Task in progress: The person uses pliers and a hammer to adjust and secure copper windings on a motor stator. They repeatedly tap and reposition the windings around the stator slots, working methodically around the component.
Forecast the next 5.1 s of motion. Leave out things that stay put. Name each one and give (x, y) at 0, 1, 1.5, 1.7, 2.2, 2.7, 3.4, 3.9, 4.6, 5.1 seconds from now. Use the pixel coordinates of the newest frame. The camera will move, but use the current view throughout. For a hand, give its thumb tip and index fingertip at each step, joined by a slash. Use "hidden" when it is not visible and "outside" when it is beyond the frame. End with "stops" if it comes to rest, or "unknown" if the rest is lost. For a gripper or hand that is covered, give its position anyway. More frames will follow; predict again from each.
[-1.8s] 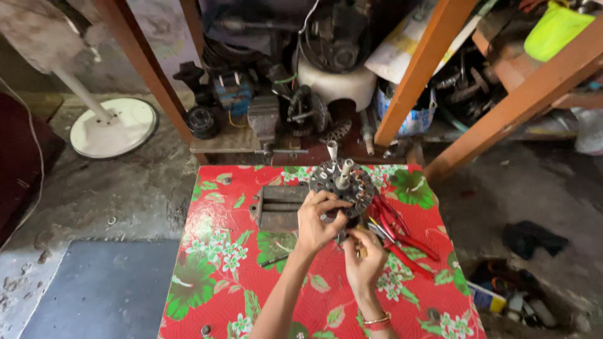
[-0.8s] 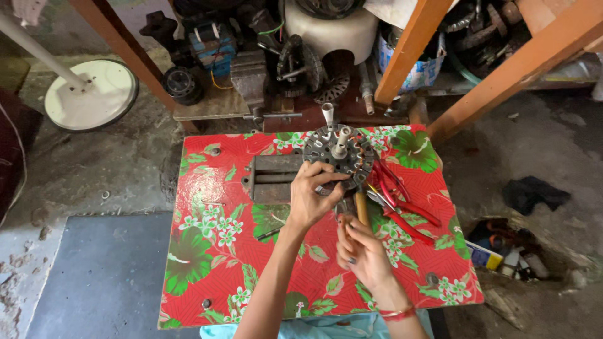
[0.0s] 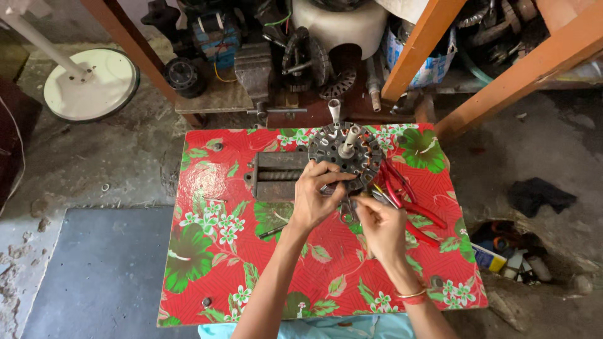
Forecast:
thin copper wire: (352, 197) (364, 184) (346, 173) (348, 174) (345, 197) (363, 189) (363, 186) (364, 182) (347, 173) (343, 197)
left hand: (341, 186)/(351, 173) (341, 186)/(351, 173) (342, 184)/(349, 157) (343, 186)/(351, 164) (340, 187)/(351, 172) (339, 187)/(351, 173) (340, 186)/(351, 173) (339, 185)/(350, 172) (343, 185)/(350, 165) (339, 186)/(350, 172)
right hand: (360, 206)/(356, 198) (373, 190)/(366, 186) (350, 194)/(348, 172) (347, 196)/(349, 171) (350, 204)/(348, 195) (363, 192)/(360, 188) (373, 192)/(366, 189) (370, 189)/(366, 184) (348, 195)/(348, 172) (346, 202)/(344, 195)

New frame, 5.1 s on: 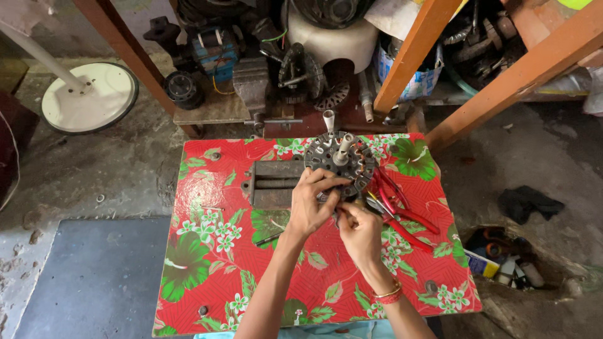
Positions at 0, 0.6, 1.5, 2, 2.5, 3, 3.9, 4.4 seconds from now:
thin copper wire: (338, 206) (340, 202) (363, 196) (358, 189) (356, 184) (355, 187) (345, 181) (344, 178)
left hand: (334, 195)/(346, 180) (334, 193)/(346, 180) (335, 192)/(346, 180) (334, 191)/(346, 180) (343, 192)/(346, 178) (346, 193)/(346, 178) (337, 186)/(339, 179) (338, 191)/(340, 177)
right hand: (342, 211)/(340, 204) (345, 209)/(340, 201) (377, 198)/(367, 201) (371, 195)/(360, 191) (364, 190)/(357, 187) (362, 192)/(357, 187) (349, 193)/(347, 182) (345, 198)/(347, 178)

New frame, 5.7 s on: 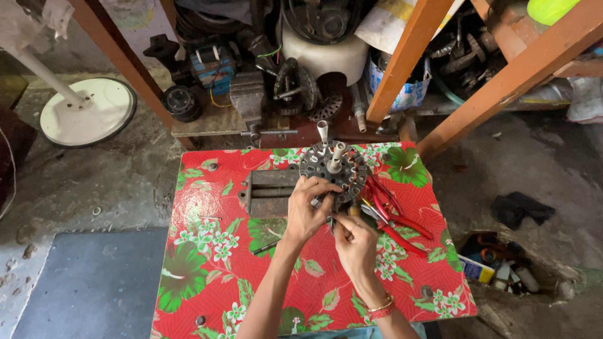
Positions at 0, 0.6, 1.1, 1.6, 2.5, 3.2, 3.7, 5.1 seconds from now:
thin copper wire: (334, 216) (357, 200) (356, 197) (353, 197) (357, 198) (360, 198) (349, 189) (346, 206)
right hand: (339, 223)/(336, 215) (361, 205)/(357, 209) (359, 202)/(359, 198) (357, 200)/(358, 198) (359, 202)/(360, 198) (363, 203)/(364, 202) (364, 196)/(352, 192) (343, 207)/(349, 209)

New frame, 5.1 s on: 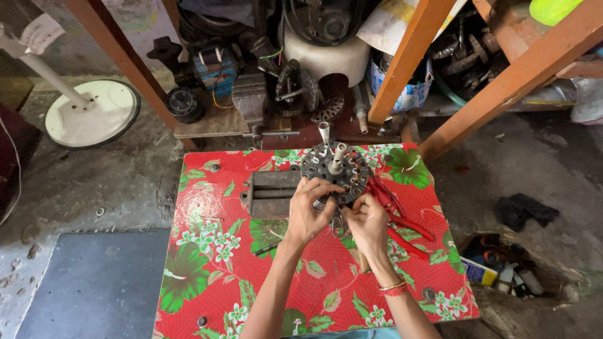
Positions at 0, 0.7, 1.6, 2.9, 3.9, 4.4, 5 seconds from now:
thin copper wire: (348, 207) (342, 209) (342, 213) (370, 200) (365, 207) (360, 215) (401, 187)
left hand: (330, 202)/(340, 189) (334, 201)/(338, 188) (336, 217)/(336, 195) (332, 214)/(325, 189) (330, 219)/(322, 189) (333, 213)/(324, 187) (336, 215)/(328, 187)
right hand: (345, 208)/(351, 210) (342, 207)/(333, 216) (343, 217)/(340, 225) (378, 198)/(372, 207) (389, 247)/(408, 215) (347, 241)/(352, 231) (416, 198)/(417, 179)

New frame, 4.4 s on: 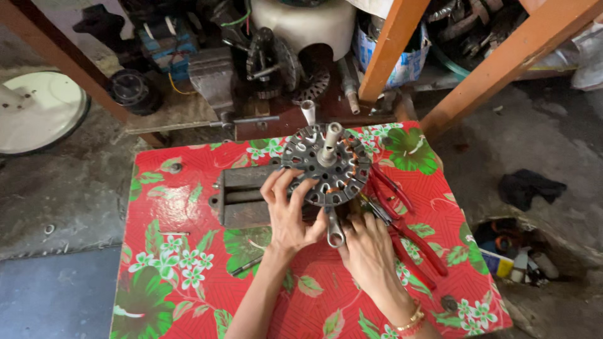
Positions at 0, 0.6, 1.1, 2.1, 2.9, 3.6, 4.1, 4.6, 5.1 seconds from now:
thin copper wire: (356, 209) (403, 174) (353, 145) (345, 158) (353, 127) (327, 154) (320, 159) (323, 157) (329, 158)
right hand: (343, 238)/(347, 226) (419, 186)/(419, 163) (363, 151)/(362, 142) (353, 162)/(349, 153) (377, 139)/(363, 125) (351, 161)/(329, 150) (316, 171)/(328, 153) (327, 166)/(323, 148) (341, 151)/(343, 133)

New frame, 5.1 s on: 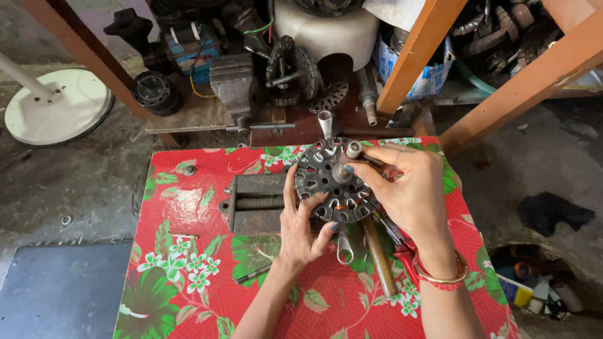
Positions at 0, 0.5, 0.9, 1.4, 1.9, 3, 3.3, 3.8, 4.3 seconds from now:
right hand: (355, 163)/(358, 145) (351, 168)/(354, 152) (356, 169)/(356, 154) (350, 180)/(350, 168) (352, 166)/(355, 149) (348, 180)/(349, 174) (350, 177)/(349, 169) (355, 163)/(355, 150) (351, 181)/(351, 177)

